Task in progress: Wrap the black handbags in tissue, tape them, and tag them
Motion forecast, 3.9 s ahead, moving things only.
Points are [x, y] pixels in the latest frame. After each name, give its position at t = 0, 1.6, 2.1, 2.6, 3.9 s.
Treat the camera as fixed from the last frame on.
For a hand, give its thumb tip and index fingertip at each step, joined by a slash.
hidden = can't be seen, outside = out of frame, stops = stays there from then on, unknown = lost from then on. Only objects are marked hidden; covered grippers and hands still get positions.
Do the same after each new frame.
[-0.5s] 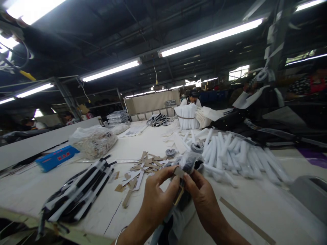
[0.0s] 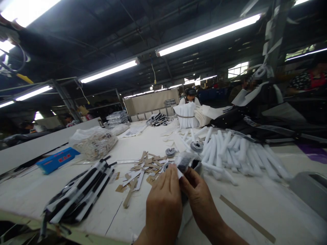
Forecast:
tissue-wrapped black handbag with buckle strap: [184, 201] hidden hidden hidden [175, 209]
piece of clear tape: hidden hidden outside outside [182, 180]
right hand: [178, 175]/[177, 172] outside outside outside [183, 180]/[189, 191]

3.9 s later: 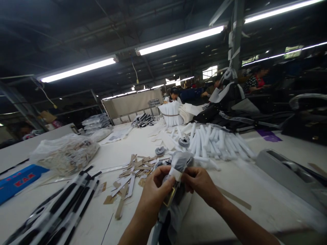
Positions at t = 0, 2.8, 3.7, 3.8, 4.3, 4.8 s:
tissue-wrapped black handbag with buckle strap: [174, 204] [170, 203] [174, 214] [173, 211] [173, 205] [173, 203]
small brown and white paper strip: [176, 174] [173, 172] [179, 179] [181, 179] [181, 172] [181, 170]
thin rubber band: hidden [125, 149] [168, 157] [169, 164] [173, 200] [166, 193]
left hand: [178, 177]/[175, 171] [130, 144]/[129, 145] [169, 151]/[175, 151] [172, 162]/[175, 165] [170, 191]/[171, 193] [168, 193]/[168, 196]
right hand: [178, 175]/[184, 184] [179, 195]/[174, 187] [182, 181]/[178, 184] [189, 187]/[188, 195] [180, 204]/[179, 207] [175, 210]/[172, 195]

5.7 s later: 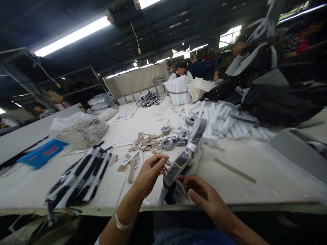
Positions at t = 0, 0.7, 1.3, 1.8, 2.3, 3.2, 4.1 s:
thin rubber band: [166, 167] [166, 168] [164, 168] [163, 170] [166, 169] [173, 175] [168, 188]
brown card tag: [182, 190] [181, 181] [180, 182] [186, 186] [188, 188] [172, 175] [164, 194]
left hand: [166, 159]/[168, 158] [166, 159]/[167, 158] [164, 158]/[164, 155] [165, 162]/[165, 157] [172, 172]/[168, 155] [179, 180]/[170, 152] [163, 194]/[161, 197]
right hand: [189, 188]/[184, 187] [184, 185]/[184, 178] [186, 199]/[185, 187] [179, 183]/[174, 175] [195, 194]/[192, 193] [182, 172]/[169, 144] [182, 183]/[172, 171]

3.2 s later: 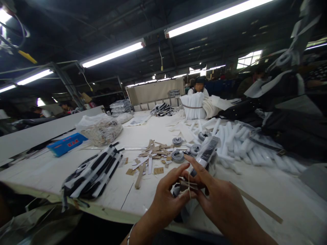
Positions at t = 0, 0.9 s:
thin rubber band: [190, 185] [182, 199]
brown card tag: [188, 185] [177, 204]
left hand: [195, 192]/[188, 162] [175, 204]/[172, 207]
right hand: [197, 185]/[189, 155] [196, 196]/[189, 181]

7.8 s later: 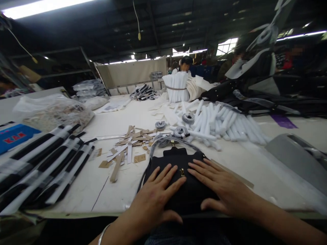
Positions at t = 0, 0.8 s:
left hand: [179, 217]/[183, 177] [166, 199]/[180, 180]
right hand: [204, 205]/[190, 171] [212, 207]/[199, 174]

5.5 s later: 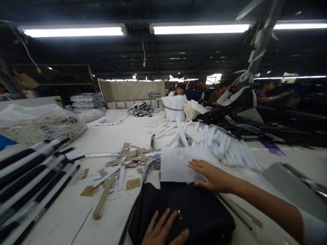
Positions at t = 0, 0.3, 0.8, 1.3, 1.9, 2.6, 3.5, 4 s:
white tissue sheet: [186, 165] [185, 165] [177, 193] [181, 205] [180, 206] [179, 212] [182, 208] [181, 210]
left hand: [172, 233]/[188, 234] [174, 243]/[189, 232] outside/[189, 232] outside/[188, 234] outside/[185, 241] outside unknown
right hand: [198, 182]/[188, 165] [194, 181]/[185, 169] [189, 215]/[183, 213] [188, 233]/[176, 226] [184, 221]/[173, 209] [183, 233]/[168, 223] [187, 220]/[178, 217] [189, 222]/[179, 214]

